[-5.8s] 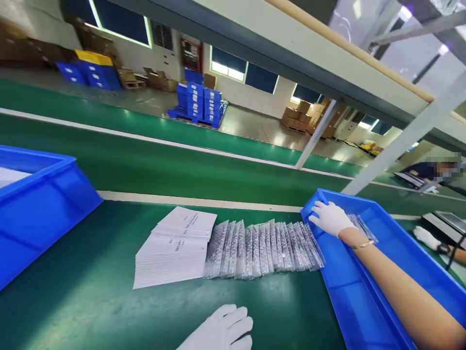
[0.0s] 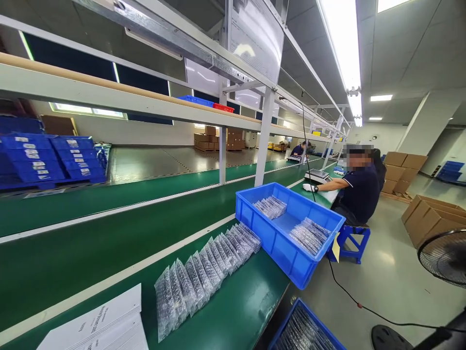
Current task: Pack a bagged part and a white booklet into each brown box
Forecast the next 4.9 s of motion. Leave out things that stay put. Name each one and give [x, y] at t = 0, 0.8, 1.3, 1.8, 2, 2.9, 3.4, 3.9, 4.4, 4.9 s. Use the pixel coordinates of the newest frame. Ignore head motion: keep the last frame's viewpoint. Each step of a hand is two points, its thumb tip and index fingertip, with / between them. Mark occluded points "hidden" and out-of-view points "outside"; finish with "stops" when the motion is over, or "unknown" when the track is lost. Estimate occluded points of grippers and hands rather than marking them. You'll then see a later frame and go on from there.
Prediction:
white booklet: hidden hidden outside outside outside outside outside [11, 268] [53, 259] [53, 259]
part in bubble-wrap bag: hidden outside outside [73, 294] [27, 272] outside outside hidden hidden hidden
white booklet: [95, 322] [95, 322] [95, 322] [95, 322] [95, 322] [95, 322] [95, 322] [95, 322] [83, 335] outside

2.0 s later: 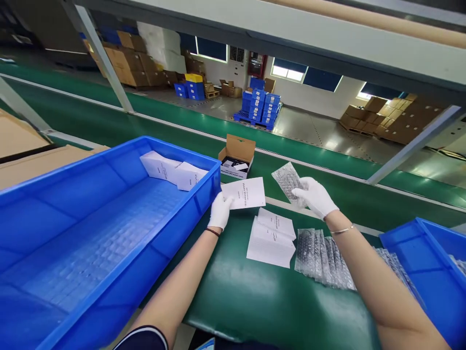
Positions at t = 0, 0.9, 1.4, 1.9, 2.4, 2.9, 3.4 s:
white booklet: [244, 193] [239, 188] [242, 184] [266, 169] [281, 177] stops
part in bubble-wrap bag: [289, 183] [245, 167] [255, 167] hidden hidden hidden hidden
white booklet: [277, 224] [277, 224] [277, 224] [277, 224] [271, 222] [262, 217] [241, 199]
left hand: [233, 198]/[230, 191] [228, 192]/[230, 191] [231, 192]/[227, 187] [233, 192]/[235, 190] [236, 195]/[238, 192] [262, 215]/[252, 196] [240, 209]/[227, 188]
right hand: [293, 191]/[293, 185] [251, 166]/[250, 166] [244, 194]/[238, 190] [265, 183]/[266, 173] [274, 236]/[271, 217] [273, 224]/[265, 218] [300, 249]/[314, 248]

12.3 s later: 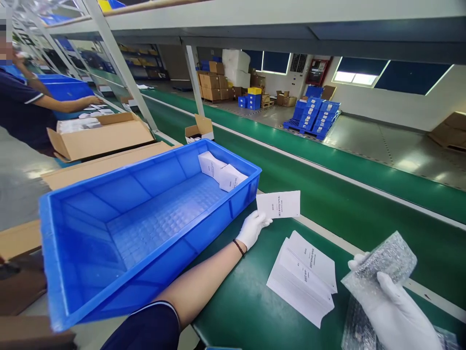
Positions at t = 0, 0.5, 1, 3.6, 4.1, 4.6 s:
white booklet: [278, 204] [277, 204] [279, 204] [279, 206] [280, 227] [275, 222]
part in bubble-wrap bag: [380, 269] [379, 264] [384, 265] [395, 266] [440, 289] [371, 262]
left hand: [268, 213]/[268, 211] [268, 212]/[268, 210] [271, 216]/[268, 212] [271, 217]/[268, 216] [270, 223]/[266, 220] [266, 218]/[263, 217]
right hand: [362, 278]/[363, 260] [377, 268]/[366, 255] [392, 267]/[384, 258] [392, 268]/[389, 258] [436, 286]/[417, 270] [394, 265]/[389, 257]

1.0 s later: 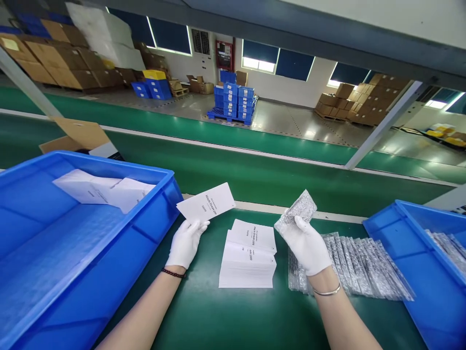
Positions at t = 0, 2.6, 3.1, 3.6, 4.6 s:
white booklet: [207, 203] [208, 205] [213, 226] [207, 224] [197, 218]
part in bubble-wrap bag: [296, 216] [302, 213] [322, 216] [289, 218] [205, 175]
left hand: [202, 219]/[200, 216] [202, 220]/[201, 220] [202, 227]/[198, 225] [197, 224]/[194, 224] [189, 216]/[186, 219]
right hand: [296, 217]/[293, 212] [297, 217]/[297, 210] [318, 216]/[309, 210] [297, 215]/[296, 209] [207, 170]/[206, 172]

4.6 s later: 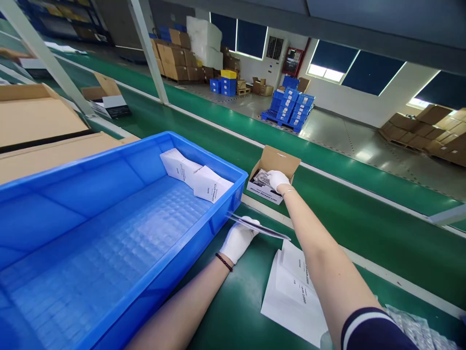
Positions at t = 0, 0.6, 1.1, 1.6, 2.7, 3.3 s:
white booklet: [258, 227] [279, 205] [300, 195] stops
part in bubble-wrap bag: [263, 179] [286, 187] hidden hidden hidden hidden
white booklet: [299, 265] [299, 265] [299, 265] hidden [272, 229] [270, 229]
part in bubble-wrap bag: [357, 341] [357, 341] [357, 341] [357, 341] [375, 324] [363, 276]
left hand: [251, 222]/[247, 224] [261, 220]/[262, 214] [260, 223]/[262, 216] [263, 227]/[265, 220] [269, 236]/[265, 221] [266, 232]/[263, 218]
right hand: [268, 176]/[265, 177] [284, 211]/[274, 206] [293, 225]/[291, 216] unknown

